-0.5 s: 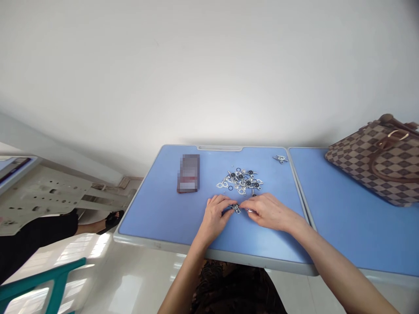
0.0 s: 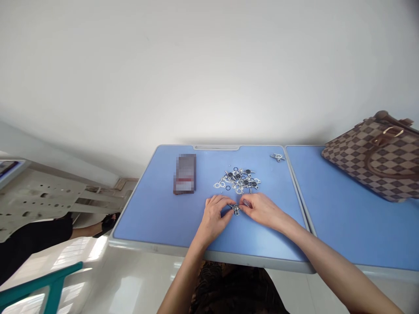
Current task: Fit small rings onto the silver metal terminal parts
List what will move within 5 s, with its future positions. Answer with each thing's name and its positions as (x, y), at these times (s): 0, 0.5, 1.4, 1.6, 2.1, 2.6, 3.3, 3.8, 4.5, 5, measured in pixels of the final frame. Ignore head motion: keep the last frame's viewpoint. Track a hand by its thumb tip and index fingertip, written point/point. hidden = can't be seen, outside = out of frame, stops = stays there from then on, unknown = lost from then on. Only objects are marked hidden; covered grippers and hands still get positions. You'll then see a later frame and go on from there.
small dark ring: hidden hidden hidden hidden (235, 186) (239, 195) (237, 202) (237, 201) hidden hidden
left hand: (231, 210)/(237, 206) (234, 208)/(237, 205) (218, 183)/(222, 183) (228, 189)/(232, 188) (233, 189)/(236, 187) (236, 196)/(237, 199) (236, 208)/(238, 212) (233, 208)/(240, 196) (237, 207)/(241, 199) (239, 206)/(240, 203)
right hand: (241, 206)/(241, 210) (250, 189)/(250, 193) (249, 192)/(246, 193) (241, 193)/(238, 191) (240, 191)/(241, 193) (243, 195)/(244, 199) (245, 206)/(246, 210) (243, 202)/(243, 206) (247, 203)/(245, 201) (246, 202)/(248, 205)

